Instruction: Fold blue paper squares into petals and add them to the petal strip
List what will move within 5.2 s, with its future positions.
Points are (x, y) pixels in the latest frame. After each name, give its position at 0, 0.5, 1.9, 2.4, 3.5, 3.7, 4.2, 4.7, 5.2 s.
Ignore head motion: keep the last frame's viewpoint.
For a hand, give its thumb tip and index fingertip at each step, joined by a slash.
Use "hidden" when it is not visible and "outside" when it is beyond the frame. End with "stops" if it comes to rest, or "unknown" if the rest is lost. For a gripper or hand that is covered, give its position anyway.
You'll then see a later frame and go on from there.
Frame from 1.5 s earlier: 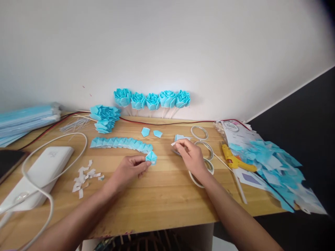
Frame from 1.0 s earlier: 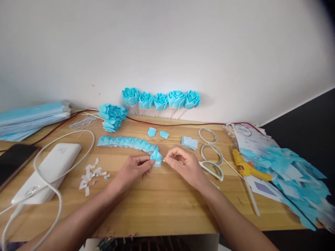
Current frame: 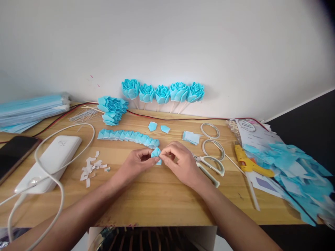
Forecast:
folded blue paper petal: (156, 155) (154, 154) (161, 159) (166, 159) (159, 153) (161, 155) (163, 191) stops
left hand: (161, 158)/(157, 162) (158, 156)/(153, 162) (159, 160)/(157, 164) (160, 161)/(157, 167) (157, 154)/(151, 160) (158, 154)/(155, 159) (150, 146)/(152, 148) (145, 141)/(147, 147) (147, 146)/(142, 159)
right hand: (162, 155)/(163, 159) (165, 154)/(164, 135) (162, 155)/(159, 139) (160, 158)/(158, 141) (163, 157)/(159, 139) (163, 157)/(159, 139) (162, 164)/(155, 144) (166, 152)/(159, 147) (163, 154)/(165, 160)

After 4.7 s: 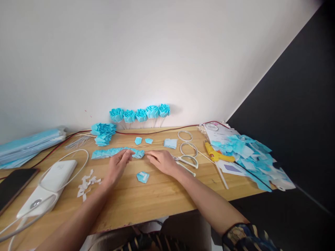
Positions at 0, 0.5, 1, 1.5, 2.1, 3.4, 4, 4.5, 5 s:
folded blue paper petal: (143, 177) (143, 177) (143, 177) (138, 173) (130, 151) (137, 157) (137, 161) (141, 166) (153, 143)
left hand: (130, 150)/(134, 155) (132, 152)/(130, 164) (132, 154)/(132, 164) (137, 153)/(137, 162) (137, 157)/(133, 165) (135, 156)/(136, 163) (136, 156)/(137, 161) (140, 164)/(138, 169) (136, 157)/(138, 160)
right hand: (148, 156)/(143, 154) (147, 158)/(149, 163) (147, 163)/(144, 163) (146, 169)/(146, 170) (139, 154)/(140, 143) (140, 157)/(139, 146) (139, 164)/(135, 149) (140, 161)/(136, 152) (154, 141)/(153, 135)

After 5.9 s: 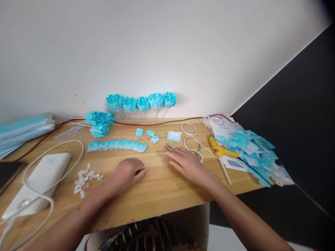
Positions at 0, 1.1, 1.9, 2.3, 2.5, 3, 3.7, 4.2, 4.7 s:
white-handled scissors: (188, 155) (187, 158) (203, 141) (209, 145) (209, 145) (207, 146) (205, 158) (173, 169) (166, 173)
left hand: (146, 169)/(139, 177) (146, 168)/(142, 176) (147, 169)/(143, 176) (146, 169)/(142, 177) (147, 170)/(141, 177) (147, 170)/(141, 177) (146, 169)/(142, 176) (138, 153)/(145, 155) (149, 169)/(145, 171)
right hand: (171, 161)/(164, 153) (195, 157)/(188, 151) (206, 144)/(202, 141) (190, 153)/(190, 154) (187, 153)/(185, 150) (207, 151)/(208, 143) (207, 153)/(191, 156) (178, 175)/(170, 162) (168, 175)/(159, 166)

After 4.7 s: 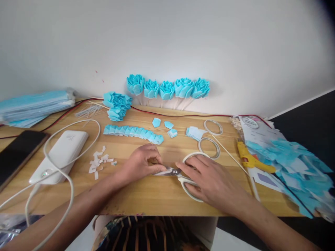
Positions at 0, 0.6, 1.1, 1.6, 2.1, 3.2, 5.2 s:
white-handled scissors: (182, 174) (183, 174) (232, 147) (224, 148) (230, 152) stops
blue and white paper square: (195, 132) (195, 132) (195, 132) (195, 132) (194, 130) (159, 149) (163, 158)
left hand: (166, 167)/(161, 167) (162, 156)/(161, 164) (158, 153)/(153, 156) (137, 166)/(134, 167) (134, 166)/(142, 148) (156, 138)/(155, 134) (172, 173)/(172, 176)
right hand: (187, 178)/(177, 165) (189, 179)/(178, 165) (233, 153)/(237, 136) (236, 150)/(235, 150) (200, 125)/(196, 123) (167, 148)/(171, 152) (205, 123)/(197, 119)

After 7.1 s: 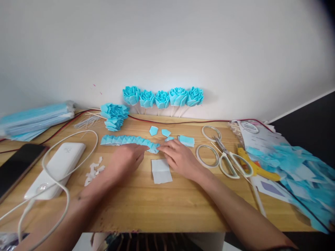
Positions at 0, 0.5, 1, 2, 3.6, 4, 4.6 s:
blue and white paper square: (161, 171) (161, 171) (161, 171) (161, 171) (161, 171) (159, 171) (154, 161)
left hand: (142, 151)/(148, 151) (145, 154)/(151, 155) (145, 155)/(149, 156) (143, 159)/(149, 156) (152, 154)/(148, 159) (153, 156)/(153, 157) (157, 157)/(158, 145)
right hand: (168, 153)/(158, 149) (163, 155)/(153, 154) (162, 147)/(154, 147) (166, 153)/(157, 155) (174, 155)/(163, 153) (166, 162)/(165, 165) (169, 152)/(166, 147)

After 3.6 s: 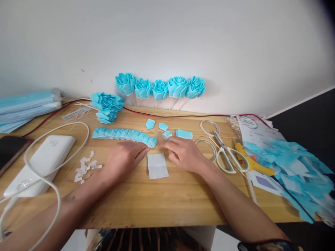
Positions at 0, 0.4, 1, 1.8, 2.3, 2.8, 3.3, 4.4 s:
blue and white paper square: (157, 166) (154, 166) (150, 155) (151, 148) (147, 141) (151, 143) (153, 143) (155, 145)
left hand: (148, 148)/(144, 153) (148, 151)/(149, 152) (152, 151)/(155, 140) (151, 150)/(154, 149) (146, 143)/(151, 137) (149, 146)/(154, 144) (154, 150)/(153, 135) (144, 144)/(146, 128)
right hand: (171, 150)/(160, 148) (162, 157)/(161, 160) (165, 147)/(162, 141) (171, 145)/(166, 132) (165, 149)/(155, 145) (163, 149)/(161, 150) (163, 148)/(161, 137) (162, 153)/(154, 139)

